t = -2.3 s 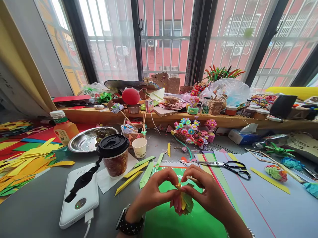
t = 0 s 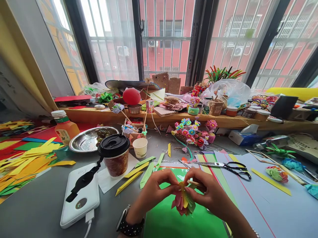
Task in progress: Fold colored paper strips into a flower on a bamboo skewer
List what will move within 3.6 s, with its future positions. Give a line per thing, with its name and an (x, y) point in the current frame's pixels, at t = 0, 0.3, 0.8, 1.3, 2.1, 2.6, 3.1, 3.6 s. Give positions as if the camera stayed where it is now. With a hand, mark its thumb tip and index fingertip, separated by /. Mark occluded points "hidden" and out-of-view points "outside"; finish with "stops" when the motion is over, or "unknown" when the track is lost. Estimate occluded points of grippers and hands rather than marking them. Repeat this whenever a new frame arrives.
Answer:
multicolored folded paper flower: (183, 200) (183, 195) (184, 195) (183, 198) (183, 193) (181, 186) (180, 182) (180, 188)
left hand: (182, 187)/(177, 190) (181, 185)/(177, 188) (181, 185)/(177, 186) (180, 187)/(178, 184) (180, 184)/(179, 182) (178, 181)/(178, 184) (176, 179)/(177, 184) (177, 179)/(177, 182)
right hand: (186, 189)/(185, 187) (187, 188)/(186, 186) (185, 183)/(188, 187) (185, 184)/(184, 185) (187, 183)/(188, 187) (186, 180)/(185, 184) (184, 182)/(182, 185) (184, 182)/(181, 180)

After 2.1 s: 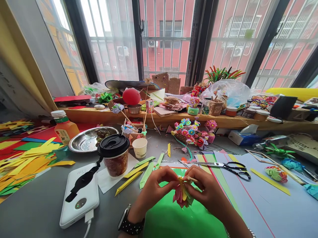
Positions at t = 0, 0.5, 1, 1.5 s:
multicolored folded paper flower: (182, 193) (180, 186) (179, 182) (180, 188)
right hand: (186, 183)/(187, 187) (186, 180)/(185, 184) (183, 182)/(182, 185) (184, 182)/(180, 180)

